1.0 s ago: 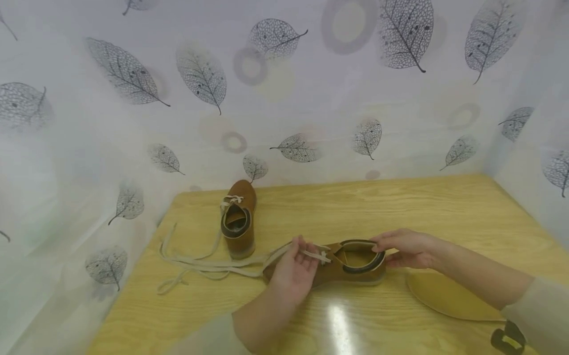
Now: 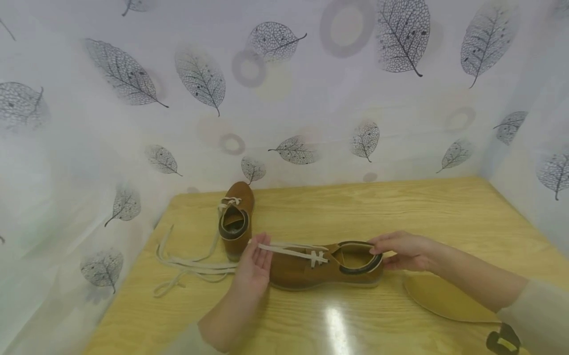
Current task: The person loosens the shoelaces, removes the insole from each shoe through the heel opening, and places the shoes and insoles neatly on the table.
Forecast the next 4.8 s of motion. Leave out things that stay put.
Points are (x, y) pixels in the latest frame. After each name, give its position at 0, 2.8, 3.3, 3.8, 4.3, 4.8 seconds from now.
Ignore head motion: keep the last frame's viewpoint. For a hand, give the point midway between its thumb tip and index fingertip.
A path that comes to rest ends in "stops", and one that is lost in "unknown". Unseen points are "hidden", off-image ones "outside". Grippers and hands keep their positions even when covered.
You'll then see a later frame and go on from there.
cream shoelace: (247, 253) hidden (221, 278) (221, 282) stops

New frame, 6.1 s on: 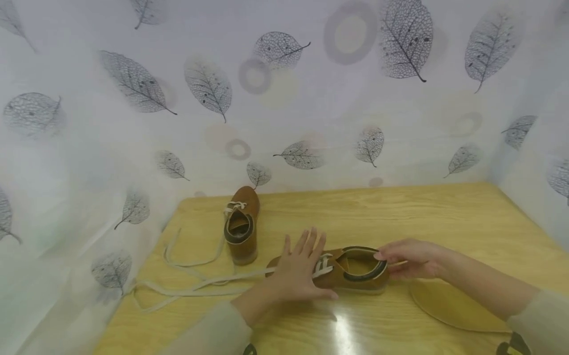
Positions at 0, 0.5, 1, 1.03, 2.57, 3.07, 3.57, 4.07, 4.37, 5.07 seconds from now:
right hand: (379, 258) (372, 256) (365, 269) (365, 271) (354, 271) (353, 270) (353, 270) (347, 260) (345, 252) (352, 252)

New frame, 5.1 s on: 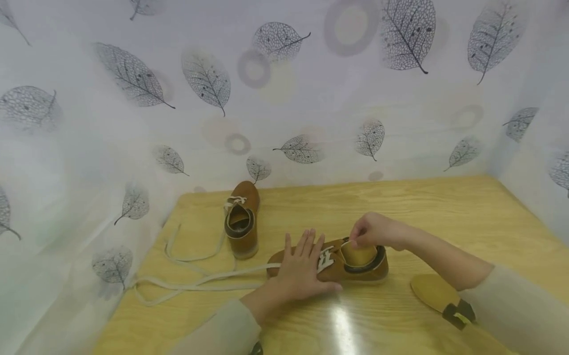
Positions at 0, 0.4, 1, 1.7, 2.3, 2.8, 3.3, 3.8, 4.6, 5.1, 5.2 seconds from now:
tan insole: (358, 254) (361, 252) (369, 250) (374, 249) (371, 250) (373, 250) (376, 249) (383, 245) (387, 242) (395, 242) (397, 242)
right hand: (352, 247) (356, 242) (376, 242) (387, 238) (364, 241) (370, 261) (381, 260) (390, 253) (373, 261) (385, 257) (387, 256)

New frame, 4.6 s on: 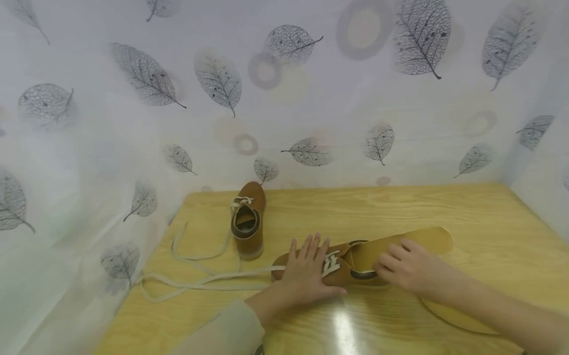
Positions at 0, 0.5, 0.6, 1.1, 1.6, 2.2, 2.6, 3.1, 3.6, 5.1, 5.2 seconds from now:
tan insole: (397, 248) (405, 248) (407, 248) (408, 247) (412, 243) (417, 240) (445, 231) (472, 236) (487, 254) (480, 266) (480, 266)
right hand: (381, 267) (394, 263) (396, 261) (396, 263) (379, 266) (390, 262) (422, 245) (449, 244) (461, 259) (449, 263) (448, 257)

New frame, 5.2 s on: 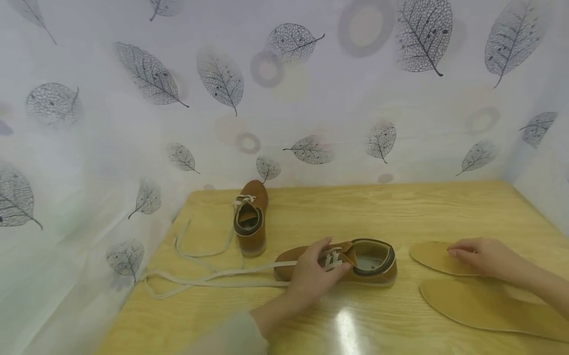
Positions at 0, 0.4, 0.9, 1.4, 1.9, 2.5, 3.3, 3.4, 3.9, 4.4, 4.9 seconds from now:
brown leather shoe: (336, 265) (336, 265) (336, 265) (336, 265) (336, 262) (329, 257) (316, 247) (314, 245) (308, 237) (301, 226) (297, 218)
left hand: (341, 251) (323, 251) (343, 280) (366, 284) (367, 273) (339, 269) (309, 254) (306, 251) (298, 240) (290, 225) (284, 215)
right hand: (450, 254) (439, 245) (399, 241) (371, 239) (366, 244) (358, 251) (339, 247) (336, 246) (327, 240) (314, 230) (303, 224)

